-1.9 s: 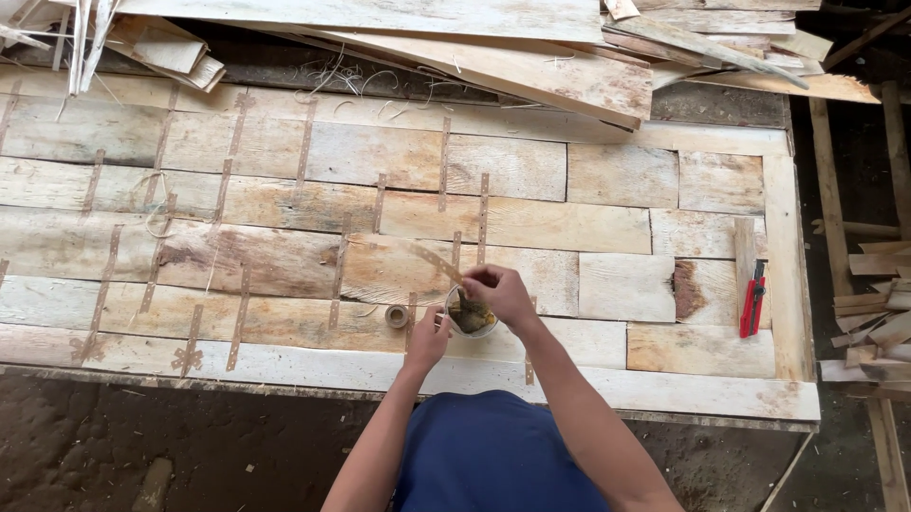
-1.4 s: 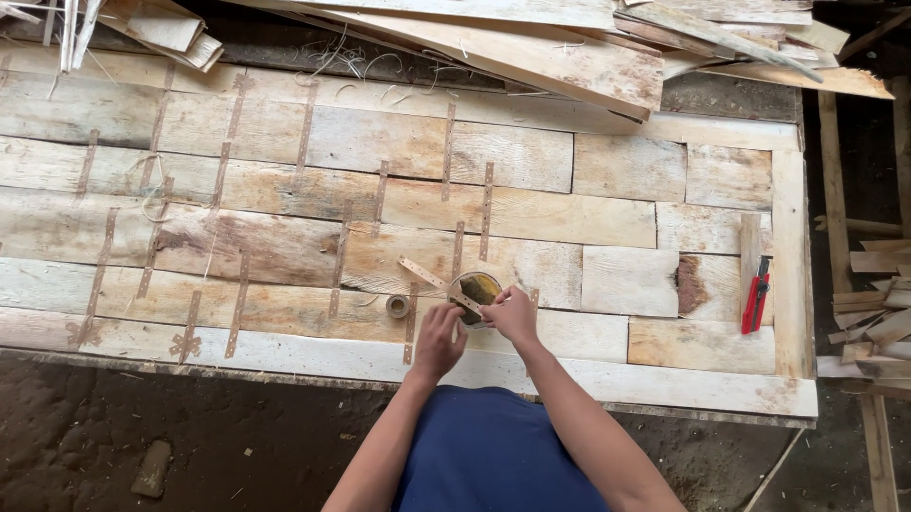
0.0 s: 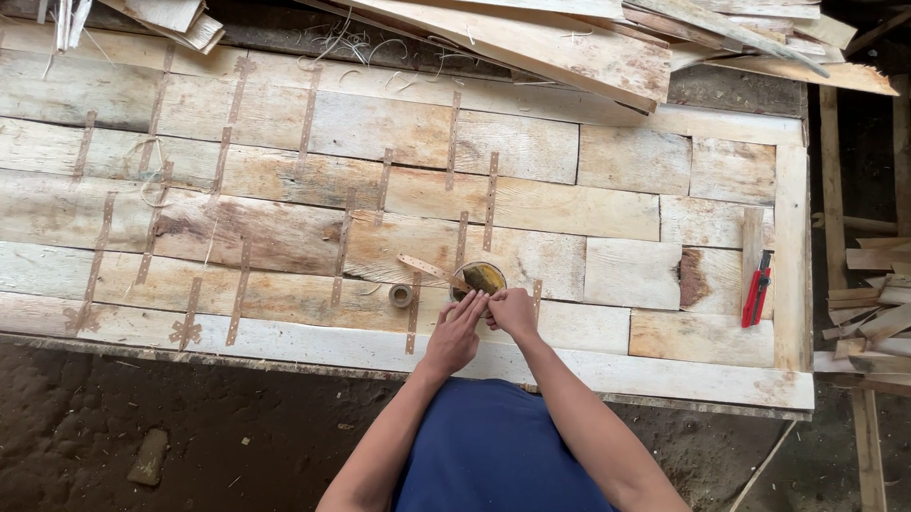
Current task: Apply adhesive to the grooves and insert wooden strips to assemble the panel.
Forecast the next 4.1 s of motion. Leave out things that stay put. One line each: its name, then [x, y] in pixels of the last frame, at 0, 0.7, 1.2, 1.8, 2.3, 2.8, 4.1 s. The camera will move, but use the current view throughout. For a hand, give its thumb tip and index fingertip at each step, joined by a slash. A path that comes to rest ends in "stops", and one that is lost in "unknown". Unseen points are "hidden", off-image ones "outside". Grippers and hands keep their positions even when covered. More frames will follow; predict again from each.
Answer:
perforated brown paper tape strip: [443, 277] [443, 278] [445, 283] [448, 279] [450, 281] [463, 288] [507, 303]
right hand: [485, 301]/[481, 306] [479, 302]/[483, 305] [485, 302]/[493, 303] [490, 304]/[490, 306] [491, 304]/[489, 307] [500, 310]/[499, 312] [539, 317]/[537, 319]

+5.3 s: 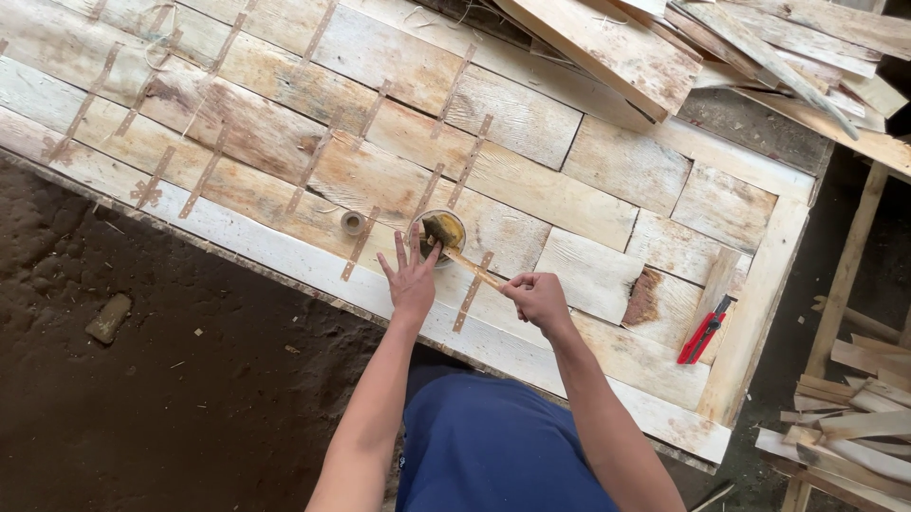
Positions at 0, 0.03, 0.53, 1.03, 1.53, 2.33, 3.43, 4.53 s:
perforated brown paper tape strip: [470, 266] [471, 266] [481, 269] [485, 269] [468, 264] [502, 247] [511, 232] [524, 226]
left hand: [419, 273]/[440, 247] [419, 273]/[440, 247] [422, 275]/[442, 247] [426, 279]/[441, 244] [436, 290]/[448, 253] [441, 282]/[440, 249] [506, 234]/[518, 215] [512, 232]/[522, 202]
right hand: [507, 290]/[505, 293] [508, 291]/[506, 293] [521, 293]/[520, 294] [520, 295]/[520, 296] [489, 279]/[489, 279] [518, 251]/[515, 253] [525, 224]/[517, 236] [546, 220]/[531, 229]

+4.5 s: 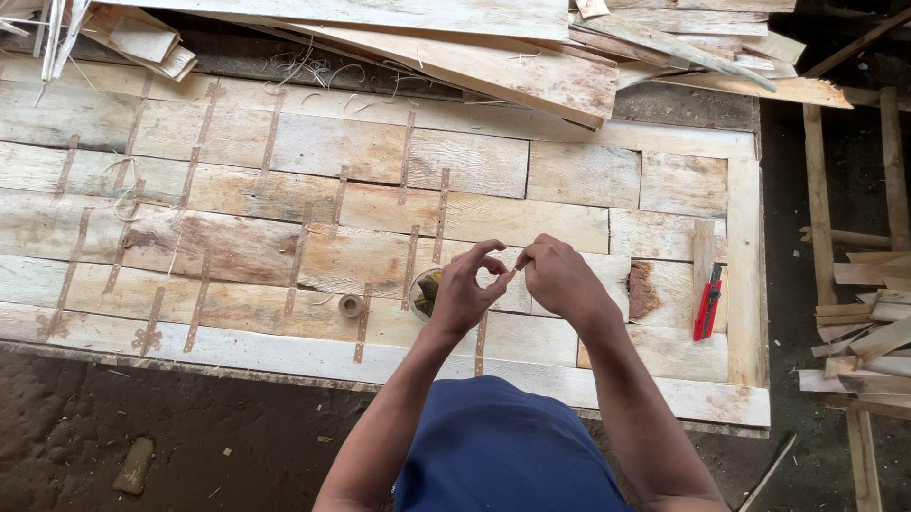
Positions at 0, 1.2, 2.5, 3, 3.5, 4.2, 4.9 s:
perforated brown paper tape strip: [514, 269] [503, 240] [501, 246] [499, 247] [519, 234] [534, 203] [534, 180]
left hand: [505, 278]/[505, 249] [498, 242]/[476, 216] [486, 265]/[482, 240] [483, 271]/[482, 247] [492, 287]/[490, 258] [513, 271]/[512, 268] [525, 232]/[523, 224]
right hand: [532, 258]/[521, 269] [527, 241]/[537, 235] [522, 227]/[534, 222] [523, 226]/[534, 222] [558, 189]/[550, 191] [565, 157]/[562, 151] [546, 137]/[543, 129]

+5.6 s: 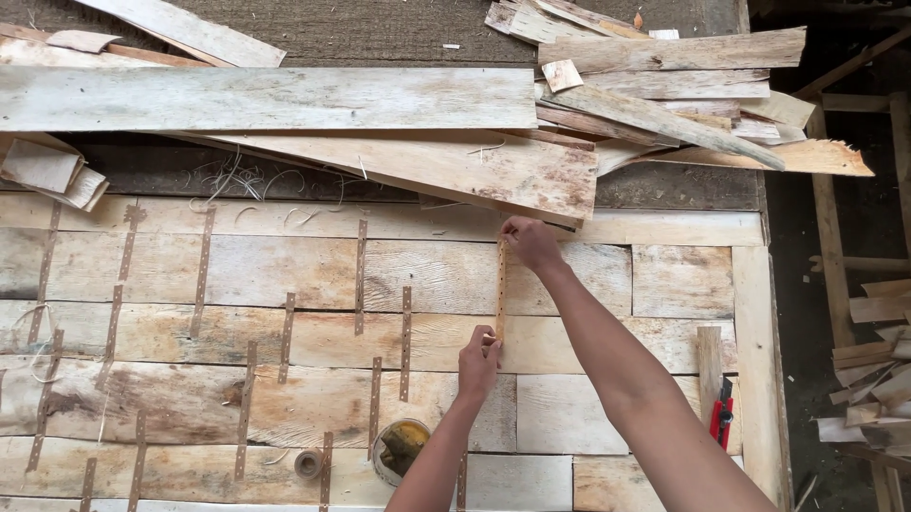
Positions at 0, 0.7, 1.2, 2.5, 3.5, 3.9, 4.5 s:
left hand: [497, 345]/[496, 338] [498, 338]/[493, 329] [498, 336]/[493, 327] [499, 336]/[492, 326] [500, 337]/[491, 325] [500, 334]/[488, 328] [478, 318]/[483, 310]
right hand: [504, 237]/[502, 235] [507, 232]/[505, 229] [508, 231]/[505, 227] [509, 235]/[502, 234] [526, 262]/[498, 241] stops

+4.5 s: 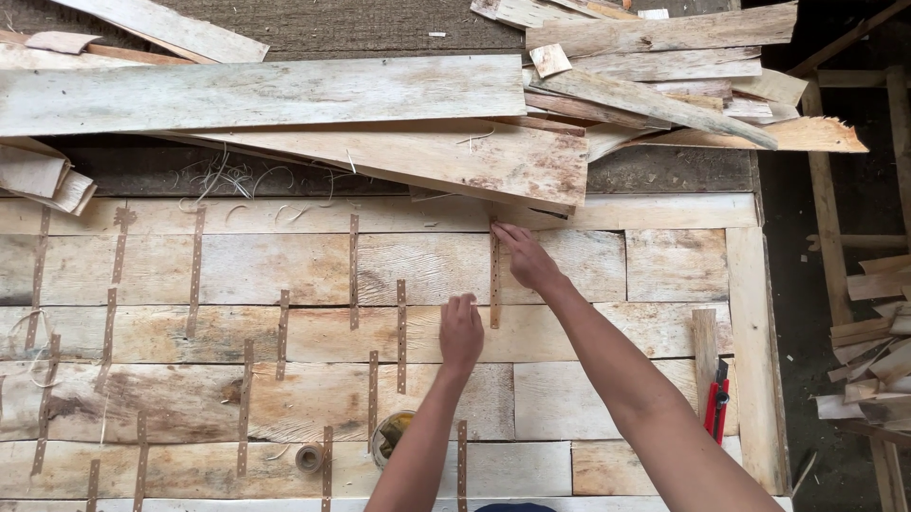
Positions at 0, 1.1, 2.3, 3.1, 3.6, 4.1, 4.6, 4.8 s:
left hand: [471, 309]/[475, 301] [473, 287]/[477, 254] stops
right hand: [521, 250]/[491, 228] [513, 251]/[488, 232] [510, 238]/[491, 220] [511, 276]/[489, 253] [513, 295]/[488, 273] [512, 313]/[487, 290] [513, 332]/[488, 306] [515, 343]/[488, 315]

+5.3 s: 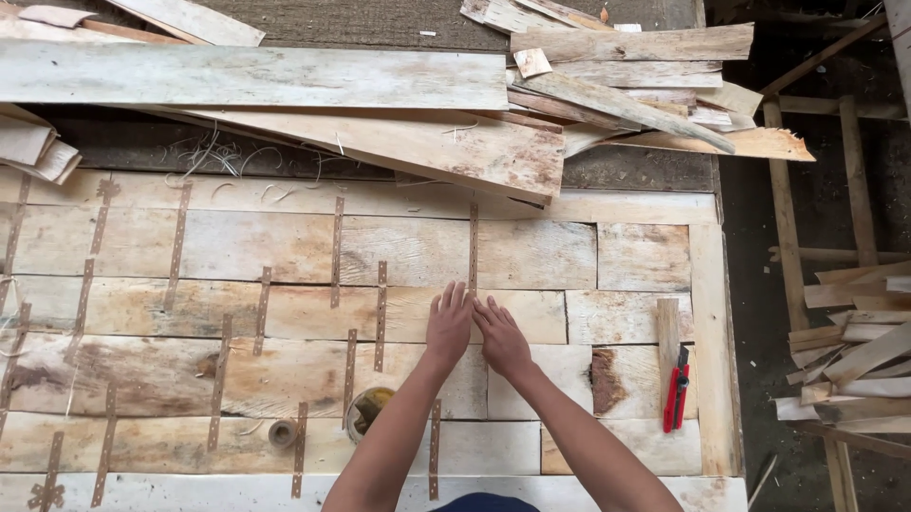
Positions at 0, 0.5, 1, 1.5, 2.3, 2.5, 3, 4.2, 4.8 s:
left hand: [464, 315]/[470, 296] [467, 337]/[475, 308] [470, 332]/[475, 308] [467, 335]/[476, 309] [467, 336]/[475, 309] [466, 334]/[475, 308] [466, 332]/[473, 309] [470, 341]/[474, 309] [485, 385]/[495, 366]
right hand: [492, 334]/[468, 309] [501, 314]/[478, 296] [474, 303]/[462, 269] [482, 293]/[463, 266] [463, 254]/[466, 227] [461, 250]/[466, 225] [462, 246]/[466, 218] [479, 304]/[464, 275] [481, 362]/[476, 364]

